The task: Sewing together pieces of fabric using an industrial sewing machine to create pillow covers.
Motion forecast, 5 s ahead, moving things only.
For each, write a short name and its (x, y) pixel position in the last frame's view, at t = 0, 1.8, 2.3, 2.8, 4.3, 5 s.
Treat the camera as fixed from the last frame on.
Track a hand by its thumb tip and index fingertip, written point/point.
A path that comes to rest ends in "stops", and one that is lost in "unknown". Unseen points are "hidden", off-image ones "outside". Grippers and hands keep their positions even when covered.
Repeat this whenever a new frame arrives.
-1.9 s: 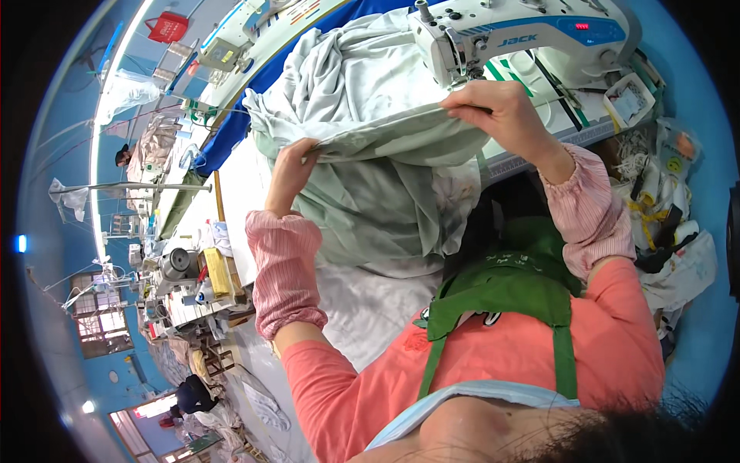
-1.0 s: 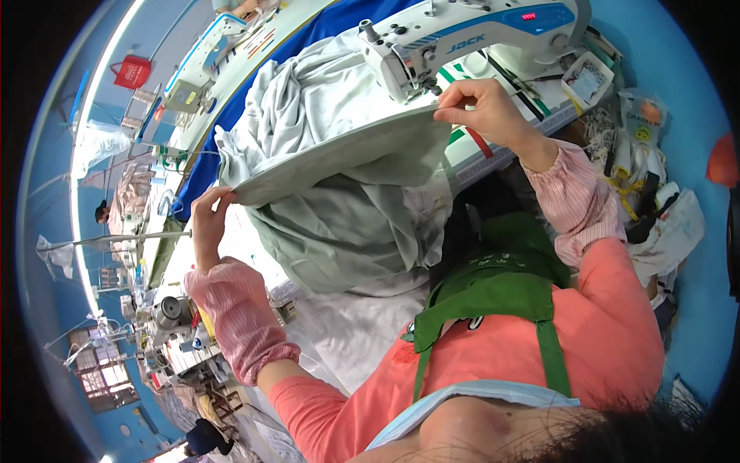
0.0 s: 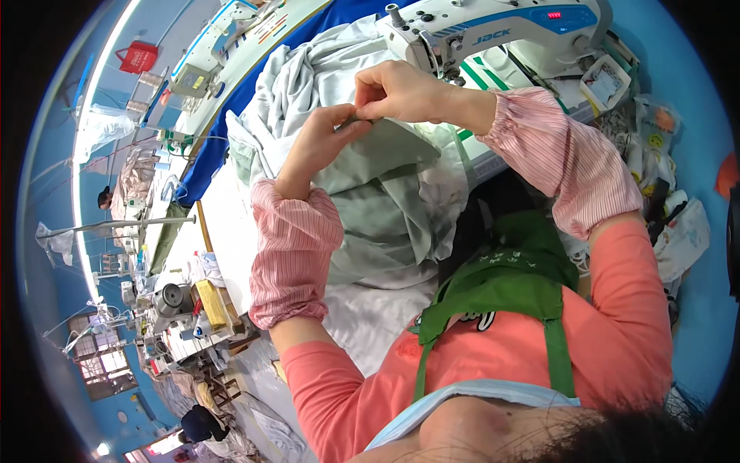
large grey-green fabric cover: (353, 156) (325, 186) (333, 185) (341, 183) (388, 215) (304, 277)
right hand: (360, 116)/(367, 110) (359, 212)/(352, 179) (424, 207)/(424, 195) (429, 183)/(430, 179) (506, 123)/(492, 97) (314, 222)/(329, 234)

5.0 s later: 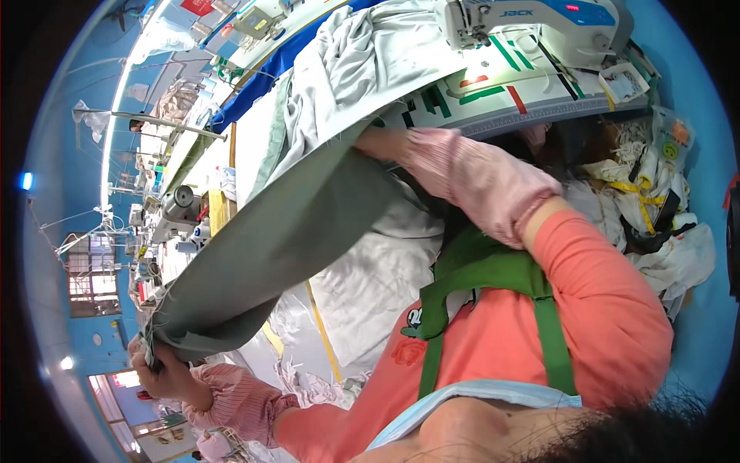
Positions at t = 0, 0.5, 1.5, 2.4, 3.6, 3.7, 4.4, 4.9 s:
large grey-green fabric cover: (318, 168) (301, 174) (403, 109) (402, 92) (378, 96) (369, 99) (346, 150) (340, 187)
left hand: (147, 335)/(145, 337) (156, 276)/(154, 279) (400, 141)/(398, 131) (346, 89)/(343, 85) (130, 278)/(122, 281) (133, 300)/(124, 304) (198, 425)/(187, 439) (216, 451)/(207, 449)
right hand: (340, 140)/(350, 159) (347, 138)/(336, 126) (515, 229)/(513, 226) (507, 170)/(502, 161) (471, 87)/(468, 84) (468, 84)/(465, 80) (418, 114)/(395, 114) (401, 179)/(386, 167)

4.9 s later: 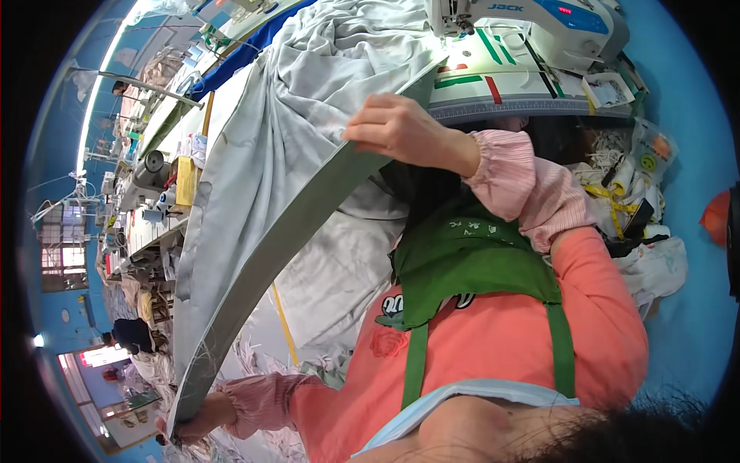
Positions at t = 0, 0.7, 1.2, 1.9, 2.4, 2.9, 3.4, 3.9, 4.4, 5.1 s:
large grey-green fabric cover: (301, 150) (381, 88) (379, 74) (372, 69) (366, 60) (356, 51) (378, 93) (389, 87) (373, 66) (365, 56)
left hand: (165, 424)/(157, 421) (384, 112)/(386, 101) (363, 92)/(362, 87) (349, 55)/(350, 48) (341, 41)/(343, 35) (297, 19)/(296, 18) (409, 261)/(427, 246) (453, 204)/(465, 192) (428, 120)/(435, 110) (423, 73)/(429, 65)
right hand: (363, 149)/(348, 134) (481, 217)/(480, 211) (478, 185)/(475, 177) (469, 131)/(470, 122) (461, 95)/(464, 89) (455, 73)/(454, 72) (462, 82)/(458, 68) (481, 197)/(481, 191) (463, 158)/(471, 154) (456, 109)/(462, 105)

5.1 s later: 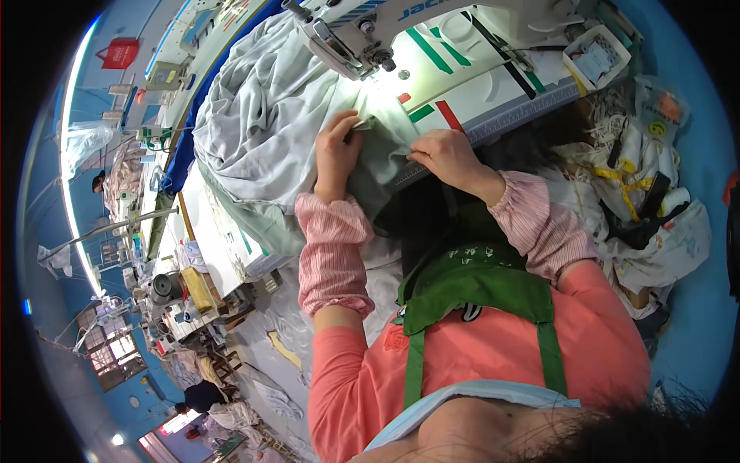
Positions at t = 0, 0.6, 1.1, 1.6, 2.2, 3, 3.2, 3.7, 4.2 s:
large grey-green fabric cover: (289, 133) (297, 138) (302, 138) (296, 118) (297, 128) (305, 128) (296, 130) stops
left hand: (360, 130)/(361, 118) (426, 183)/(429, 173) (429, 185)/(432, 171) (292, 134)/(278, 139) (284, 129)/(275, 118) (459, 208)/(471, 185) (458, 209)/(468, 187) (470, 209)/(479, 189) (468, 214)/(476, 195)
right hand: (414, 158)/(419, 151) (413, 123)/(401, 120) (420, 125)/(404, 119) (432, 163)/(420, 155) (558, 91)/(560, 81) (589, 71)/(578, 58) (589, 73)/(579, 61) (587, 67)/(580, 61) (582, 68)/(584, 68)

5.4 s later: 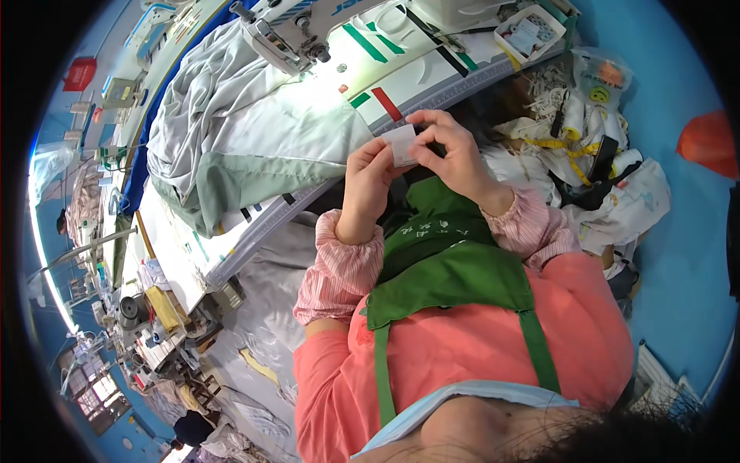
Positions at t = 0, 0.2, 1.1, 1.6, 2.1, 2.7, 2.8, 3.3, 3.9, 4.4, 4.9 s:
large grey-green fabric cover: (243, 133) (243, 133) (243, 133) (243, 133) (242, 124) (236, 126) (237, 125) (229, 120) (244, 140) (246, 151) (245, 154)
small white label: (400, 145) (401, 147) (401, 159) (376, 144) hidden hidden hidden hidden hidden hidden hidden
left hand: (388, 141)/(403, 135) (387, 146)/(405, 137) (388, 143)/(391, 148) (359, 142)/(361, 142) (322, 102)/(324, 98) (318, 104)/(320, 93) (318, 102)/(320, 93) (302, 103)/(301, 94) (245, 225)/(244, 219) (237, 255)/(235, 247) (236, 255)/(233, 246)
right hand: (413, 154)/(417, 146) (409, 145)/(411, 143) (403, 140)/(405, 133) (385, 134)/(386, 129) (381, 157)/(373, 155) (381, 158)/(373, 154) (379, 156)/(371, 152) (365, 131)/(357, 127) (366, 131)/(362, 124) (371, 131)/(364, 131) (373, 134)/(369, 130)

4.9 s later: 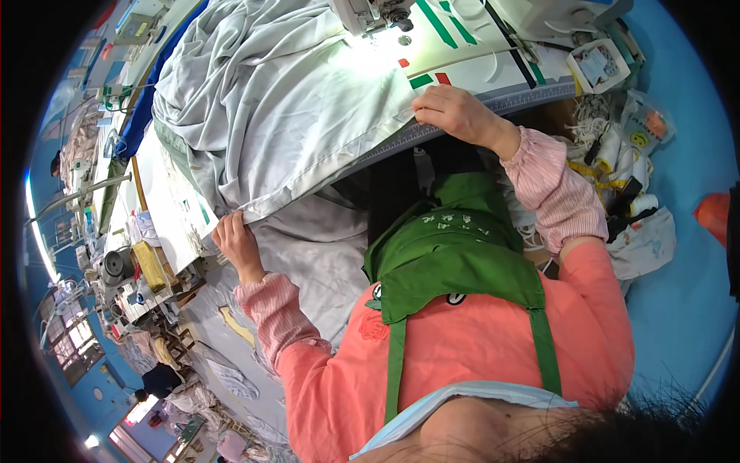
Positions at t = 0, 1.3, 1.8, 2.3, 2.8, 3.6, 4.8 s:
large grey-green fabric cover: (266, 110) (270, 102) (258, 81) (258, 70) (249, 67) (247, 68) (248, 60)
left hand: (240, 220)/(239, 211) (236, 221)/(235, 210) (222, 191)/(221, 187) (210, 184)/(209, 170) (198, 170)/(203, 164) (346, 72)/(360, 63) (342, 75)/(355, 65)
right hand: (426, 120)/(424, 116) (430, 128)/(425, 120) (410, 96)/(403, 88) (401, 91)/(391, 73) (465, 24)/(469, 17) (410, 48)/(417, 41) (424, 54)/(429, 39)

